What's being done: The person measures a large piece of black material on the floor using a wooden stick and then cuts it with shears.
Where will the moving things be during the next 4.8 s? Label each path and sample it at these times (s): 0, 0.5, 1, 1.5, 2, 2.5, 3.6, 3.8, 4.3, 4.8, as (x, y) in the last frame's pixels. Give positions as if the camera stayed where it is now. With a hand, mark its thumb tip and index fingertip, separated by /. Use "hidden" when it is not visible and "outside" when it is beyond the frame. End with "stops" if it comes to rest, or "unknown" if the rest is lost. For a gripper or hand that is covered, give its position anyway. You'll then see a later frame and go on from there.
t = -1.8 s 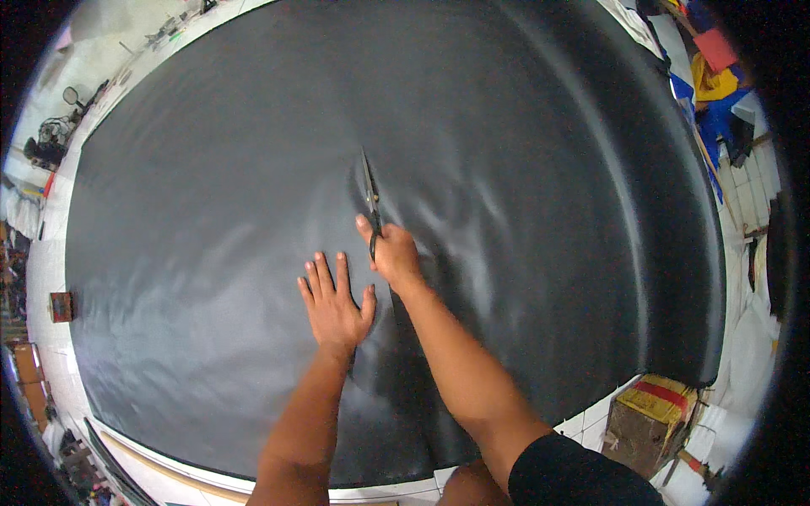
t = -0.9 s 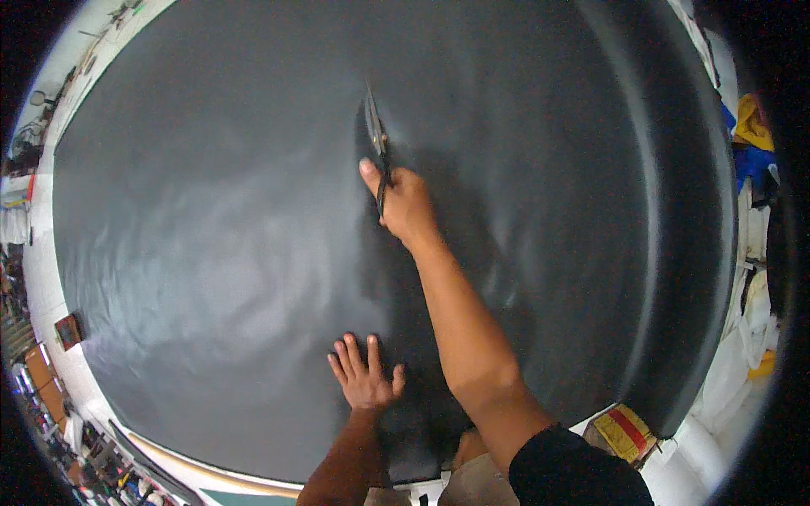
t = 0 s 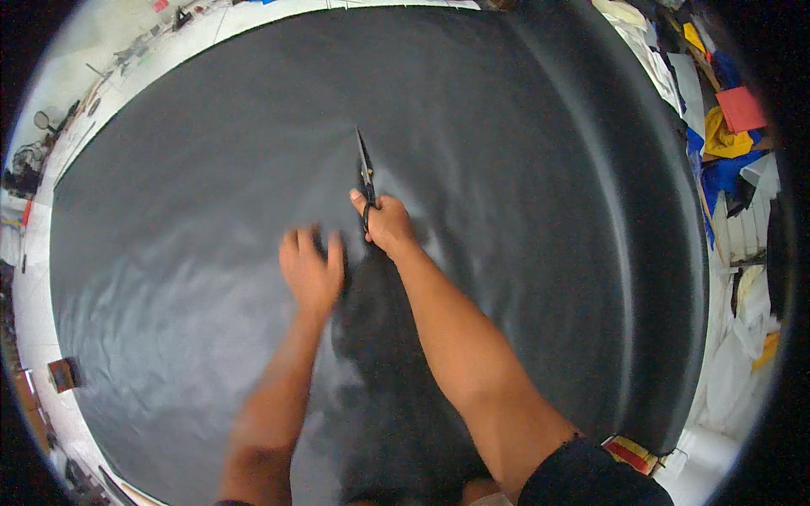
black-handled shears: (367, 181) (313, 55) outside (307, 2) outside (518, 338) outside outside outside outside
black leather-like sheet on a roll: (506, 240) (506, 240) (506, 240) (506, 240) (506, 240) (506, 240) (506, 240) (506, 240) (506, 240) (535, 372)
left hand: (335, 239)/(315, 230) (327, 198)/(296, 174) (333, 220)/(302, 197) (341, 230)/(309, 207) (347, 229)/(314, 203) (359, 212)/(326, 188) outside/(266, 504) outside/(291, 502) outside outside
right hand: (353, 194)/(367, 220) (352, 205)/(369, 229) (329, 105)/(344, 129) (318, 50)/(329, 69) (336, 26)/(339, 48) (508, 364)/(535, 353) (528, 480)/(538, 473) outside outside (466, 491)/(471, 476)

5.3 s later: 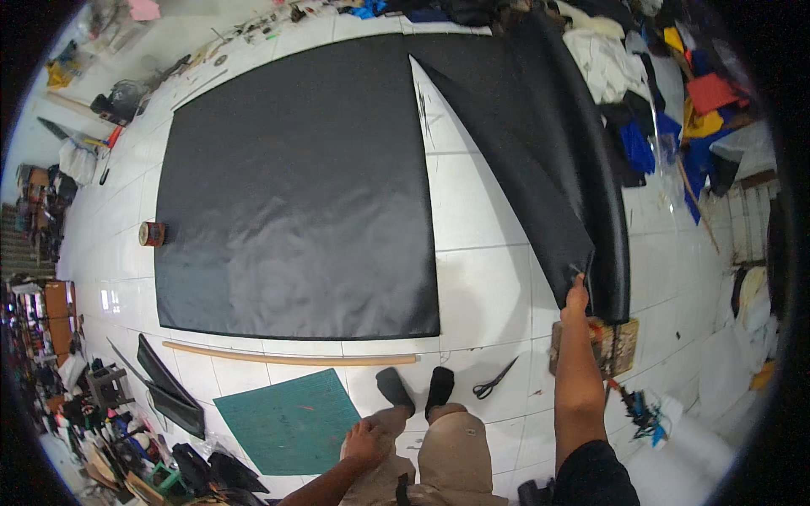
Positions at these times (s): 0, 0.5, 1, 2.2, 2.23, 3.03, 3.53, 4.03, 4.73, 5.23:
black leather-like sheet on a roll: (525, 164) (553, 113) (526, 52) (293, 50) (280, 67) (126, 161) (98, 166) (85, 192) (186, 205) (187, 226)
left hand: (389, 443)/(383, 429) (557, 284)/(515, 253) (538, 266)/(530, 217) (147, 368)/(154, 372) (147, 371)/(153, 374) (70, 258)/(73, 257) (83, 238)/(83, 242) (94, 155)/(96, 155) (142, 198)/(148, 196) (181, 197)/(182, 202)
right hand: (582, 272)/(572, 280) (558, 318)/(557, 303) (501, 167)/(508, 167) (281, 189)/(299, 191) (273, 194)/(289, 196) (120, 233)/(127, 234) (93, 236)/(94, 234) (76, 258)/(77, 257) (149, 288)/(150, 288) (172, 289)/(174, 289)

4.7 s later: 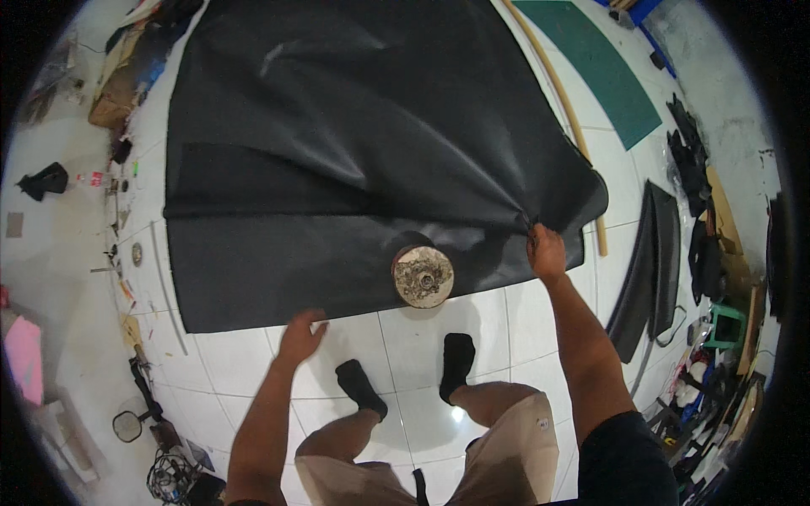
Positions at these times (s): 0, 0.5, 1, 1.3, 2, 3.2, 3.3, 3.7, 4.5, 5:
black leather-like sheet on a roll: (367, 108) (404, 104) (410, 100) (397, 121) (329, 140) (387, 173) (402, 166) (434, 169) (432, 154) (444, 162)
round red tin can weight: (421, 275) (421, 275) (421, 275) (421, 275) (428, 275) (421, 343) stops
left hand: (338, 324)/(333, 311) (346, 193)/(356, 162) (369, 191)/(375, 176) (355, 235)/(353, 224) (291, 287)/(275, 278) (291, 278)/(294, 278) (296, 278)/(299, 280) (287, 278)/(291, 283) (271, 310)/(271, 307) (279, 311)/(285, 314)
right hand: (542, 247)/(542, 239) (519, 238)/(518, 231) (531, 243)/(529, 232) (527, 236)/(527, 229) (447, 276)/(452, 249) (419, 360)/(418, 343) (427, 354)/(428, 336) (567, 249)/(566, 262) (577, 253)/(574, 261) (578, 264)/(574, 272)

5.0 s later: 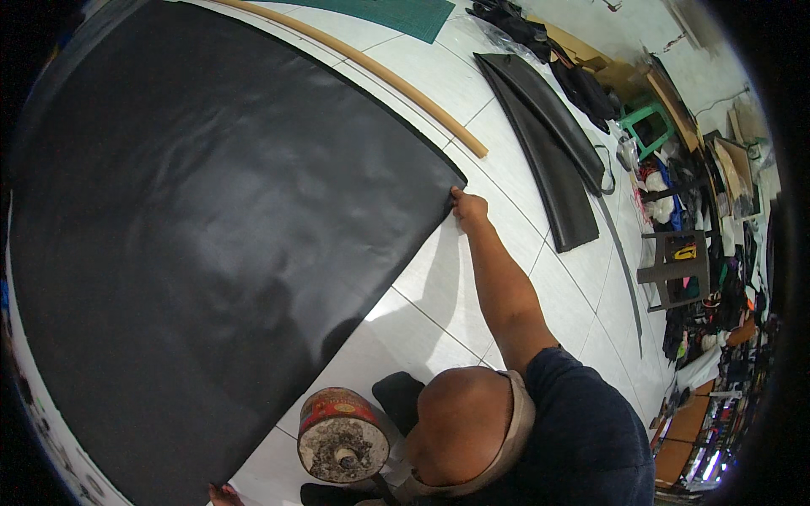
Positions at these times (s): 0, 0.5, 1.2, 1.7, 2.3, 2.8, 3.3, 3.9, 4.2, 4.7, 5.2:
black leather-like sheet on a roll: (202, 209) (188, 207) (204, 242) (195, 308) (134, 352) (121, 367) (108, 338) (118, 275) (145, 248) (211, 239) (92, 144)
round red tin can weight: (342, 435) (342, 435) (342, 435) (342, 435) (342, 435) (342, 435) (342, 435) (333, 442) (293, 407) (259, 369) (260, 362)
left hand: (207, 484)/(214, 483) (207, 486)/(216, 488) (209, 487)/(211, 480) (212, 484)/(220, 488) (204, 484)/(213, 486) (207, 487)/(211, 493) (254, 451)/(232, 441) (253, 457)/(228, 448) (249, 459)/(215, 439) (252, 474)/(218, 450) (229, 435)/(213, 418)
right hand: (449, 189)/(453, 201) (437, 181)/(447, 166) (443, 176)/(451, 162) (339, 360)/(323, 353) (347, 334)/(329, 330) (349, 330)/(327, 328) (335, 367)/(321, 351) (349, 451)/(343, 439) (296, 424)/(304, 405) (268, 393)/(278, 381) (335, 446)/(310, 405)

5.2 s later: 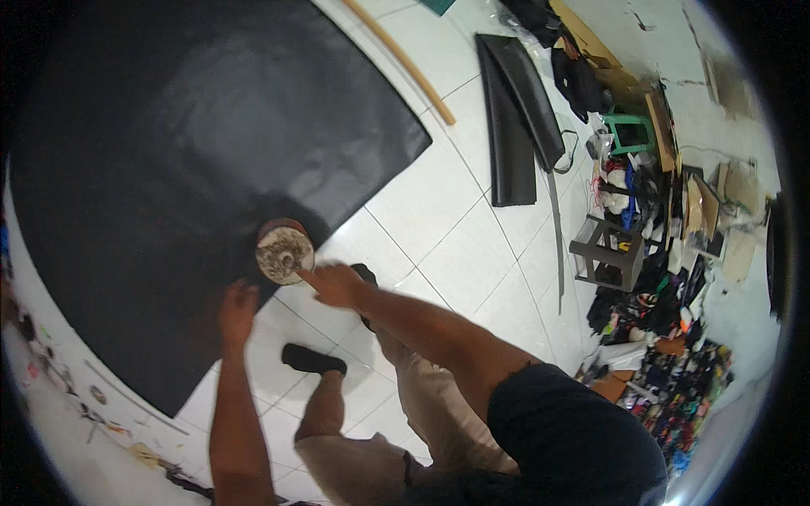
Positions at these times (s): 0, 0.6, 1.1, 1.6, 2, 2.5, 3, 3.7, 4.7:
left hand: (253, 299)/(240, 290) (223, 390)/(213, 371) (416, 254)/(395, 276) outside outside outside unknown
right hand: (317, 303)/(304, 277) (527, 325)/(520, 321) (564, 262)/(555, 270) (590, 150)/(586, 158) (583, 60)/(579, 69) unknown

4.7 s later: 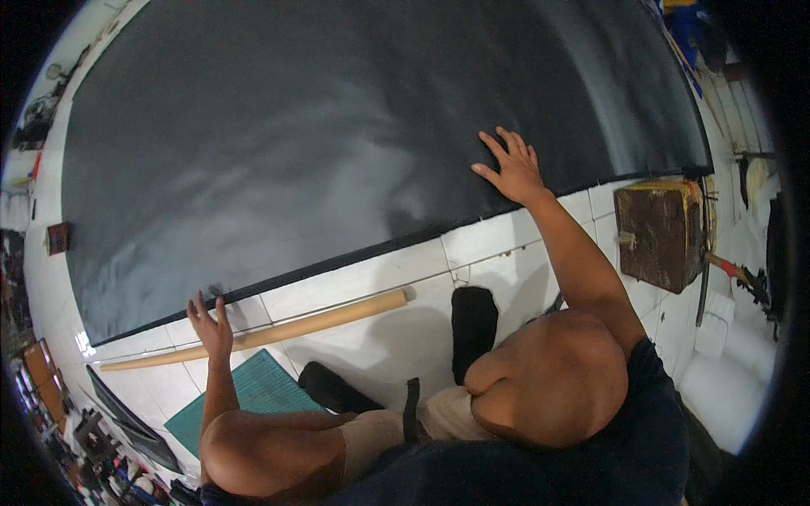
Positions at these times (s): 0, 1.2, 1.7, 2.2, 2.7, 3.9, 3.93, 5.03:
long wooden stick: (266, 335) (207, 225) (220, 70) (420, 14) (192, 182) (191, 274) (189, 262) (132, 147)
left hand: (221, 303)/(201, 293) (212, 275)/(191, 274) (229, 290)/(201, 283) (215, 298)/(194, 299) (209, 304)/(195, 306) (206, 298)/(185, 305) (207, 294)/(183, 299) unknown
right hand: (476, 168)/(486, 135) (380, 228)/(363, 199) (390, 125)/(386, 99) (493, 117)/(501, 96) (376, 210)/(360, 176) (335, 233)/(314, 209) (334, 224)/(314, 200) (215, 129)/(212, 109)

